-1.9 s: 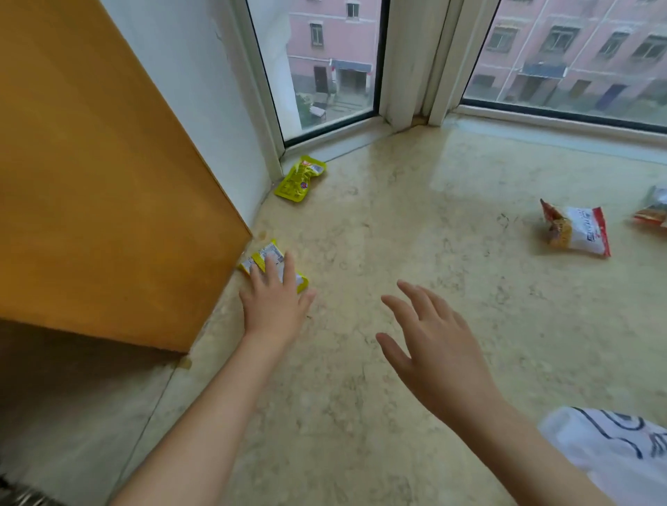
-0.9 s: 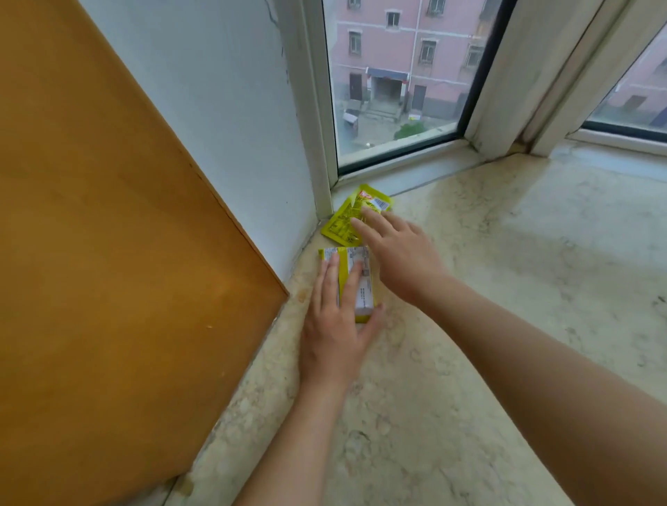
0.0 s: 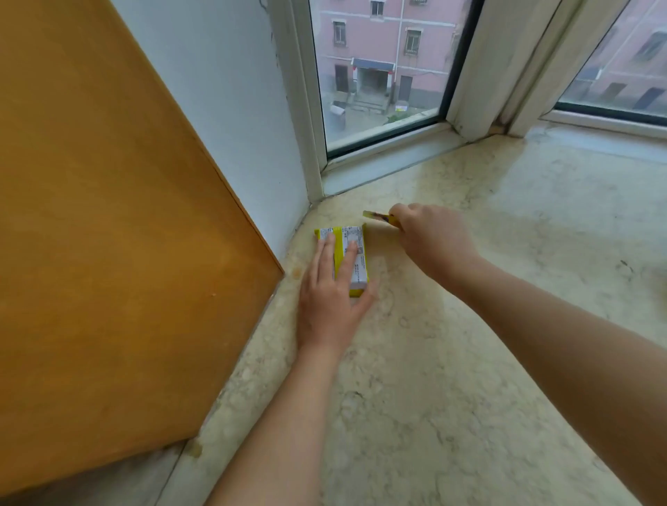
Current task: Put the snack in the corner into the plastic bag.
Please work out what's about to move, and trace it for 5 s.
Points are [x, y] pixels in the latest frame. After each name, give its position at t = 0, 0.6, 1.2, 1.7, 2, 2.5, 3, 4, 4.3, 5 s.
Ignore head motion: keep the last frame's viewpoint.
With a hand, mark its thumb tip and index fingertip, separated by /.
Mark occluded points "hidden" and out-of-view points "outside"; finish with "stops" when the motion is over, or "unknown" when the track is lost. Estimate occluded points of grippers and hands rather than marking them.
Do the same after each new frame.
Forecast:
yellow and white wafer packet: [342, 260] [395, 348] outside hidden hidden outside outside stops
yellow-green dried tofu pouch: [384, 218] [534, 367] outside hidden hidden outside outside stops
left hand: [371, 276]/[353, 243] [413, 370]/[366, 302] outside unknown
right hand: [414, 229]/[406, 224] [524, 390]/[542, 331] outside unknown

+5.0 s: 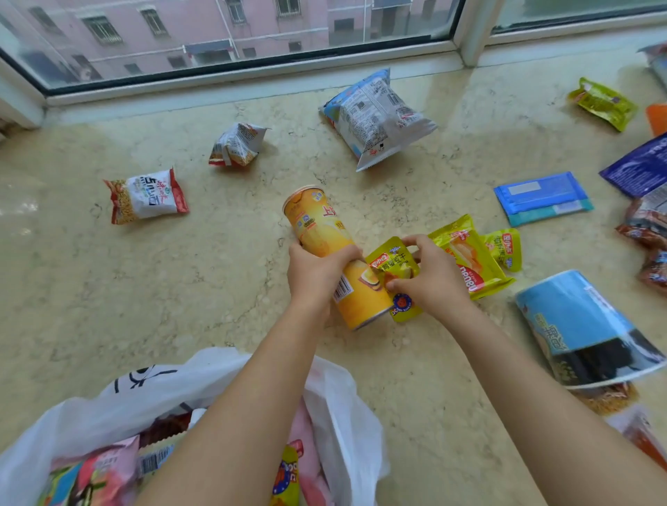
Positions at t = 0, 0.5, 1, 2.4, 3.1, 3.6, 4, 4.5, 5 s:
orange chip canister: [337, 257] [266, 270] [107, 490] outside outside outside [133, 408] [157, 408] [130, 409]
yellow-green dried tofu pouch: [397, 276] [365, 269] [294, 390] outside outside stops
white plastic bag with red print: [203, 438] [203, 438] [203, 438] [203, 438] outside outside outside outside [191, 484]
left hand: [369, 247]/[319, 236] [299, 271]/[234, 213] [157, 483]/[106, 355] outside/[69, 484] outside/[65, 442] outside/[176, 410] [178, 396]/[225, 369] [171, 398]/[181, 346] [94, 369]/[95, 322]
right hand: [385, 284]/[397, 242] [344, 277]/[368, 229] [247, 429]/[283, 346] outside/[218, 475] [226, 356]/[184, 328] [191, 321]/[162, 295] [190, 321]/[165, 301] [177, 309]/[156, 298] [177, 319]/[173, 311]

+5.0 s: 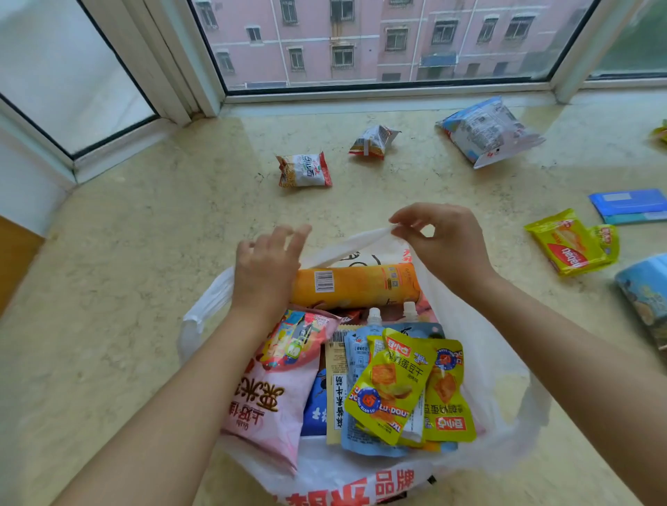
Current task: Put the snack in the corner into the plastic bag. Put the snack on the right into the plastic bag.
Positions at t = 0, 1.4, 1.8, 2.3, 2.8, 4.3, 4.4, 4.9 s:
yellow Nabati wafer packet: [566, 242] [566, 242] [566, 242] [566, 242] [554, 245] [346, 291] [322, 326] [316, 304]
yellow-green dried tofu pouch: [606, 243] [606, 243] [606, 243] [606, 243] [600, 235] [455, 255] [418, 285] [374, 309]
white plastic bag with red print: [360, 367] [342, 364] stops
left hand: [285, 276]/[298, 238] [386, 238]/[365, 208] [468, 203]/[456, 168] [551, 226]/[537, 193] [564, 246]/[541, 237] [336, 297]/[309, 247] [312, 336]/[287, 286] [314, 302]/[285, 258]
right hand: [393, 226]/[391, 220] [407, 243]/[416, 219] [518, 222]/[523, 203] [550, 263]/[568, 231] [555, 269]/[569, 207] [465, 268]/[459, 212] [425, 306]/[422, 240] [366, 320]/[379, 280]

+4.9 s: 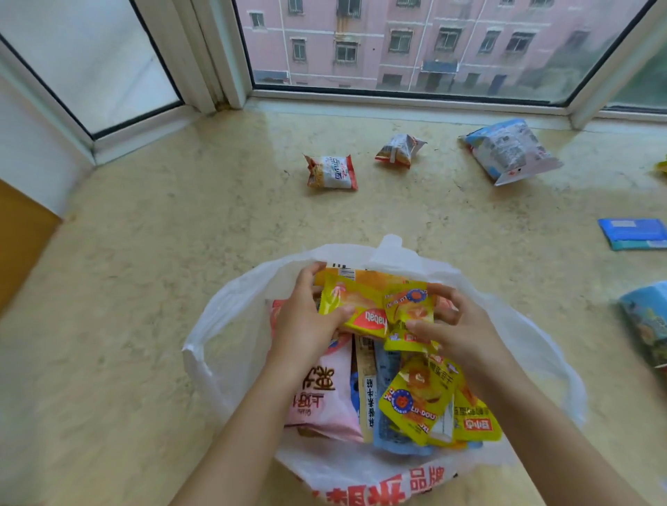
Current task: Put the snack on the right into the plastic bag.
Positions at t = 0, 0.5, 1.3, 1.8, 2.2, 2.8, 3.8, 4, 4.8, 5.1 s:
yellow Nabati wafer packet: [352, 307] [364, 293] [373, 296] stops
small white and red snack packet: [331, 172] [331, 172] [331, 172] [331, 172] [334, 169] [353, 158] [360, 159] [374, 151] [391, 360] [384, 339]
small white and red snack packet: [400, 150] [400, 150] [400, 150] [400, 150] [400, 148] [376, 157] [426, 180] [445, 184] [431, 334] [424, 319]
left hand: [356, 306]/[328, 261] [355, 291]/[344, 260] [433, 224]/[423, 194] [359, 187]/[358, 150] [334, 182]/[342, 156] [355, 168]/[345, 146] [364, 166]/[352, 146] [374, 156]/[358, 128] [381, 331]/[370, 308] [395, 348]/[385, 306]
right hand: [407, 326]/[418, 289] [406, 313]/[408, 286] [508, 260]/[508, 227] [415, 217]/[411, 188] [411, 182]/[402, 149] [396, 178]/[378, 142] [420, 179]/[423, 166] [442, 177]/[443, 164] [443, 321]/[445, 299] [430, 350]/[427, 316]

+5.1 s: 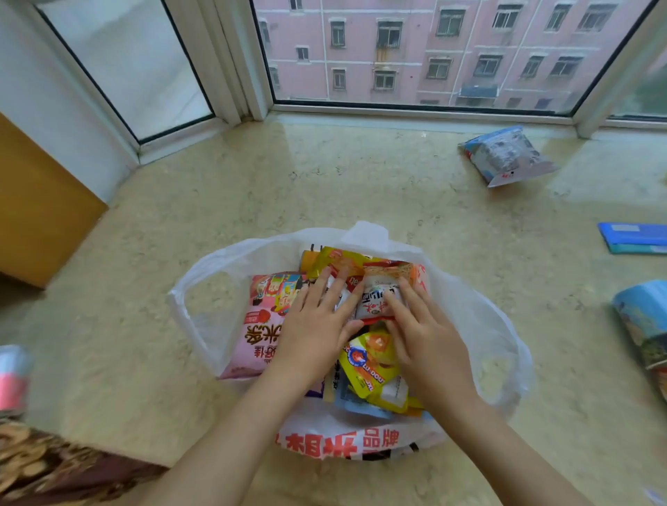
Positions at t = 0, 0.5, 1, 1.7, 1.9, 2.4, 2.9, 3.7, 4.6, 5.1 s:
small white and red snack packet: [339, 295] [392, 282] [392, 282] [392, 282] [392, 282] [392, 282] [392, 282] [392, 282] [392, 282] hidden
puffy blue and white snack bag: [507, 155] [507, 155] [507, 155] [513, 149] [512, 153] [514, 159] [506, 171] [492, 237] [507, 214] [314, 295]
flat blue snack packet: [635, 237] [635, 237] [635, 237] [635, 237] [636, 243] [579, 237] [547, 250] [544, 255] [562, 234] [420, 291]
left hand: [360, 316]/[357, 281] [400, 258]/[394, 233] [508, 210]/[494, 190] [522, 190]/[546, 149] [522, 180]/[540, 160] [500, 197]/[528, 170] [475, 202]/[519, 179] [508, 226]/[478, 212] [517, 214]/[477, 164] [307, 308]/[279, 242]
right hand: [390, 317]/[392, 289] [423, 290]/[427, 259] [551, 240]/[554, 218] [585, 243]/[602, 216] [568, 252]/[589, 220] [579, 238]/[589, 207] [553, 244]/[549, 237] [568, 240]/[567, 229] [600, 225]/[613, 197] [432, 294]/[440, 254]

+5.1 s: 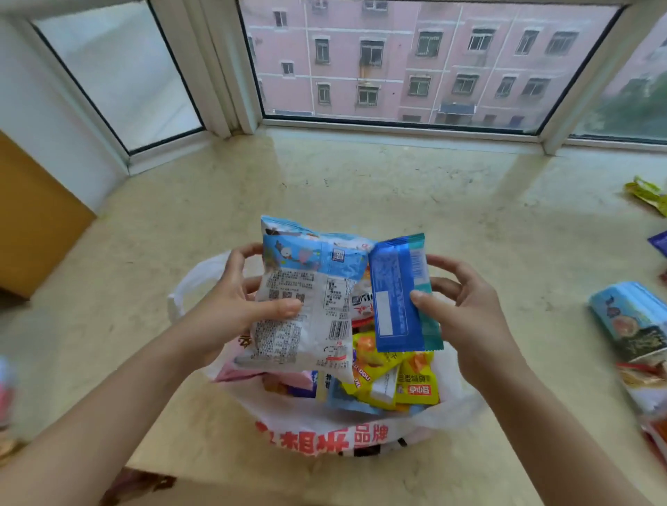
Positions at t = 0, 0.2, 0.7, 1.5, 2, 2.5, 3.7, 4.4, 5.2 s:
puffy blue and white snack bag: [307, 297] [290, 334] [299, 326] [298, 329] [290, 356] stops
flat blue snack packet: [404, 294] [376, 335] [364, 329] [374, 328] stops
white plastic bag with red print: [333, 355] [333, 355] [333, 355] [333, 355] [344, 354] [331, 369] [318, 384] [335, 365] [289, 388]
left hand: [301, 308]/[274, 248] [293, 334]/[269, 283] [303, 317]/[273, 270] [309, 333]/[305, 285] [267, 402]/[265, 396] [260, 408]/[254, 408] [220, 375]/[204, 391] [222, 303]/[196, 269] [160, 255]/[145, 228]
right hand: [415, 295]/[422, 258] [381, 334]/[384, 300] [369, 316]/[374, 286] [322, 369]/[319, 330] [321, 447]/[307, 425] [321, 441]/[306, 404] [409, 416]/[380, 408] [315, 409]/[317, 373] [220, 359]/[241, 330]

